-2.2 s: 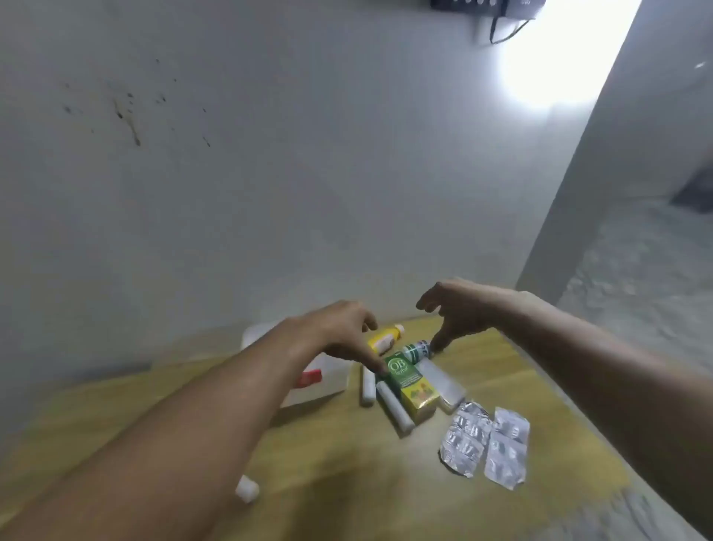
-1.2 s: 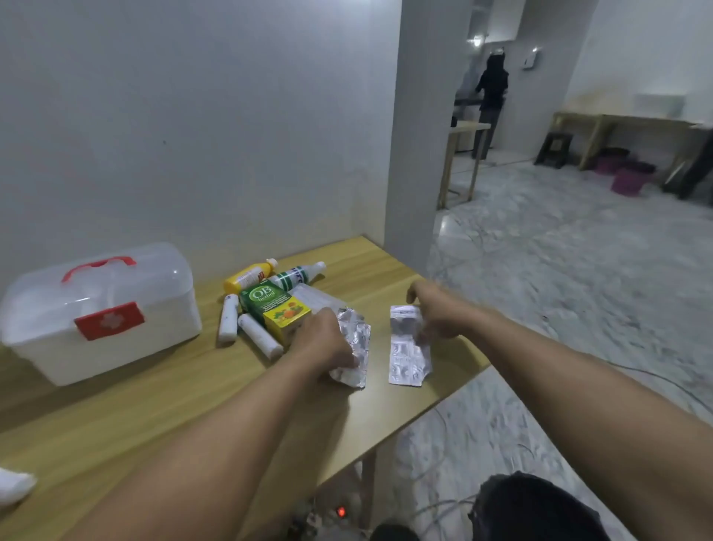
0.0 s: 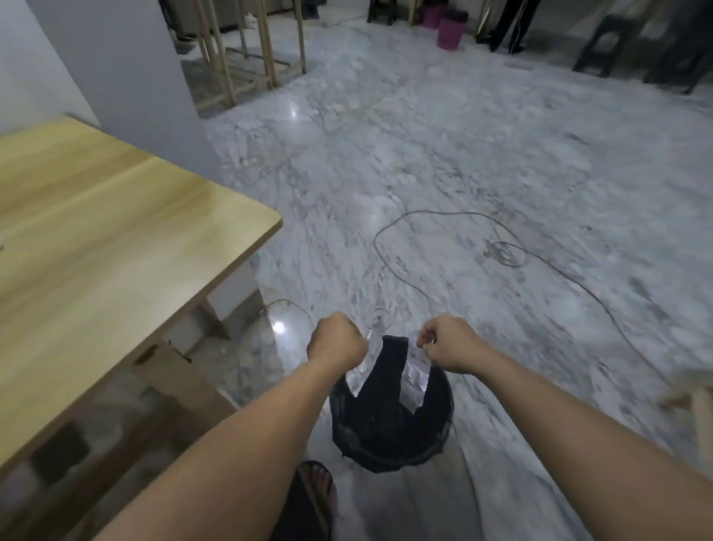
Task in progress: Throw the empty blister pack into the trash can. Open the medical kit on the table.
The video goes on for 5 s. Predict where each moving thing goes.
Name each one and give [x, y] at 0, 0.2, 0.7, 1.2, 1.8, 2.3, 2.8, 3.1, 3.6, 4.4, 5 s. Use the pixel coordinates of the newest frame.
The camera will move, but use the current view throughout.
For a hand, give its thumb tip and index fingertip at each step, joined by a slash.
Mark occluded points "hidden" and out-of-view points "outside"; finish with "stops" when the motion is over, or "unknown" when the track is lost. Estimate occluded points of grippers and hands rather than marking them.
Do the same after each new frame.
silver blister pack: [365, 361] [372, 370] [378, 399] hidden hidden hidden hidden hidden hidden hidden hidden
silver blister pack: [414, 377] [413, 393] [408, 403] [385, 423] [385, 423] hidden hidden hidden hidden hidden hidden
left hand: [357, 341]/[360, 351] [358, 360]/[365, 366] [357, 365]/[354, 365] [335, 328]/[325, 317] [269, 202]/[257, 193] outside unknown
right hand: [433, 348]/[420, 349] [429, 368]/[418, 372] [418, 388]/[409, 390] [401, 381]/[393, 368] [323, 201]/[324, 182] outside outside outside outside outside unknown

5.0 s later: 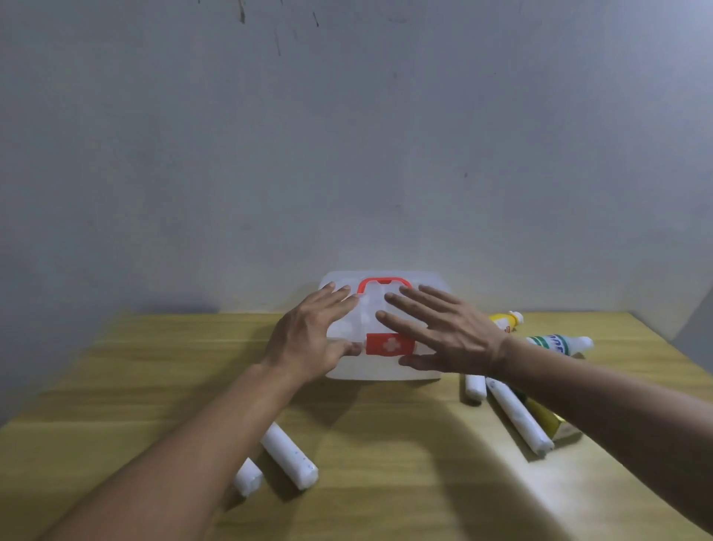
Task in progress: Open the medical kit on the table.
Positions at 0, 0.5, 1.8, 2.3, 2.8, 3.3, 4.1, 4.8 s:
translucent medical kit with red handle: [384, 327] [382, 332] [383, 332] [382, 330] [386, 330] [404, 330] [404, 339] [399, 339]
green and yellow medicine box: [551, 418] [551, 418] [551, 418] [551, 418] [551, 418] [551, 418] [551, 418] [545, 392]
left hand: [361, 346]/[355, 287] [353, 281]/[351, 262] [348, 285]/[348, 265] [348, 284]/[349, 264] [337, 270]/[349, 284] [358, 307]/[344, 281] [364, 306]/[344, 286] [402, 320]/[382, 305]
right hand: [397, 352]/[381, 305] [383, 353]/[373, 311] [384, 348]/[378, 326] [378, 353]/[378, 326] [412, 299]/[403, 294] [421, 184]/[420, 204] [432, 201]/[441, 199] [535, 396]/[549, 379]

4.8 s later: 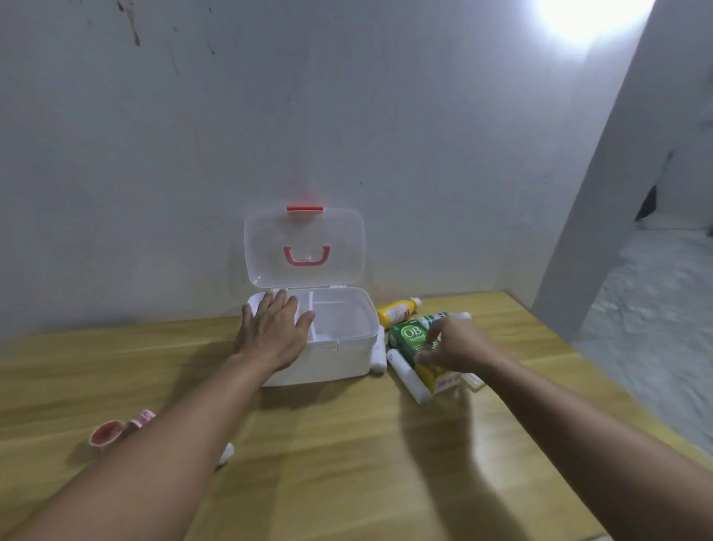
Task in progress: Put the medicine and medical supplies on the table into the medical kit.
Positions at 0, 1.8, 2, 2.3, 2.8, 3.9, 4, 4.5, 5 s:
green and yellow medicine box: [424, 355] [320, 324] stops
flat white plastic packet: [472, 379] [472, 379] [472, 379] [472, 379] [452, 354] [324, 318] [325, 318] [323, 319] [321, 324]
left hand: [307, 309]/[294, 299] [282, 310]/[276, 285] [282, 310]/[276, 285] [281, 311]/[277, 286] [281, 311]/[276, 286] [283, 311]/[281, 287] [285, 311]/[285, 291] stops
right hand: [418, 359]/[431, 345] [338, 316]/[335, 308] [338, 314]/[333, 306] [396, 299]/[390, 294] [466, 380]/[466, 347] [333, 336]/[332, 304] [335, 333]/[334, 301] [341, 323]/[337, 302] [415, 285]/[409, 291]

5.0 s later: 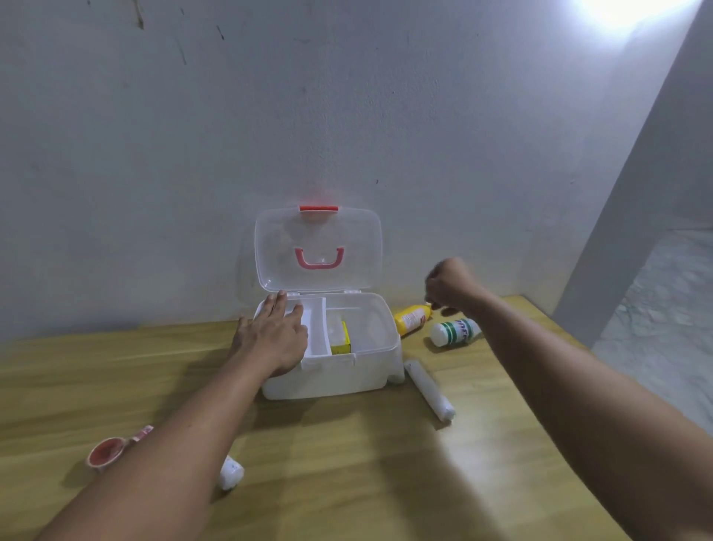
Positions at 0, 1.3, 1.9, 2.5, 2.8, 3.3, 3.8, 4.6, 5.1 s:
white bottle with green label: [456, 332] [374, 284] [364, 322] stops
yellow bottle with white cap: [413, 319] [413, 319] [413, 319] [413, 319] [403, 317] [415, 268] [373, 318] [372, 330] [372, 330]
right hand: [435, 291]/[428, 298] [369, 298]/[380, 262] [359, 309]/[368, 292] [413, 297]/[425, 314] [401, 311]/[418, 319] [411, 266]/[424, 256] [367, 319]/[371, 286] [427, 338]/[424, 336] [416, 357]/[401, 322]

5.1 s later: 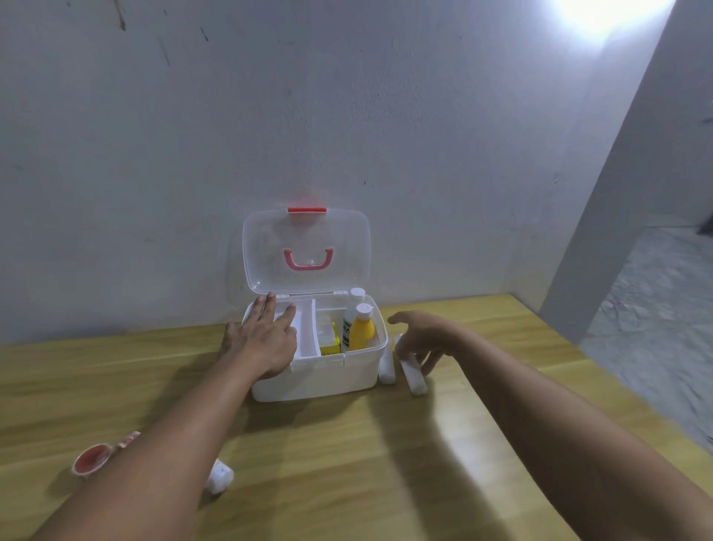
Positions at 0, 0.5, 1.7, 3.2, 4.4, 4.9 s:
pair of long white gauze rolls: [401, 369] [395, 368] [353, 313] [345, 342] [333, 343] [328, 342]
left hand: [289, 321]/[290, 296] [289, 321]/[290, 296] [285, 320]/[290, 297] [288, 321]/[290, 297] [286, 319]/[286, 295] [278, 316]/[272, 287]
right hand: [406, 356]/[391, 321] [390, 356]/[383, 336] [344, 300]/[351, 285] [343, 323]/[337, 327] [348, 317]/[322, 314] [343, 324]/[313, 318]

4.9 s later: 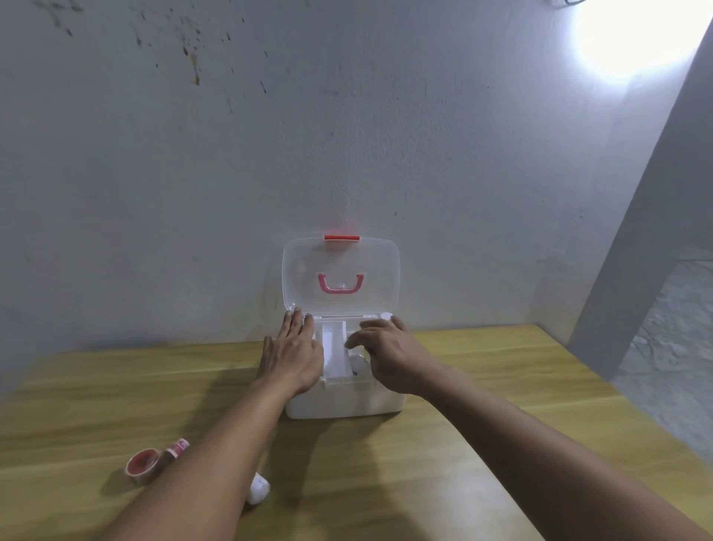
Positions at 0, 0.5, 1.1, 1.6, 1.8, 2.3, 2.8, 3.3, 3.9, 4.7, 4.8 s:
pair of white gauze rolls, one long and one short: [257, 489] [257, 489] [257, 489] [257, 489] [257, 489] [257, 489] [257, 489] [221, 488] [239, 470] [308, 310] [314, 310]
left hand: [313, 336]/[307, 309] [315, 339]/[309, 313] [317, 339]/[311, 314] [316, 340]/[309, 314] [316, 339]/[309, 314] [287, 322]/[297, 302] [213, 398]/[231, 371] [186, 498]/[240, 452] [225, 482]/[230, 461] [291, 327]/[299, 313] [296, 326]/[302, 314]
right hand: [374, 347]/[346, 340] [366, 348]/[361, 347] [388, 356]/[376, 349] [381, 343]/[369, 346] [379, 345]/[368, 349] [323, 340]/[321, 318] [327, 370]/[338, 330] [328, 376]/[337, 335] [330, 374]/[338, 336] [337, 385]/[347, 327] [337, 384]/[347, 328]

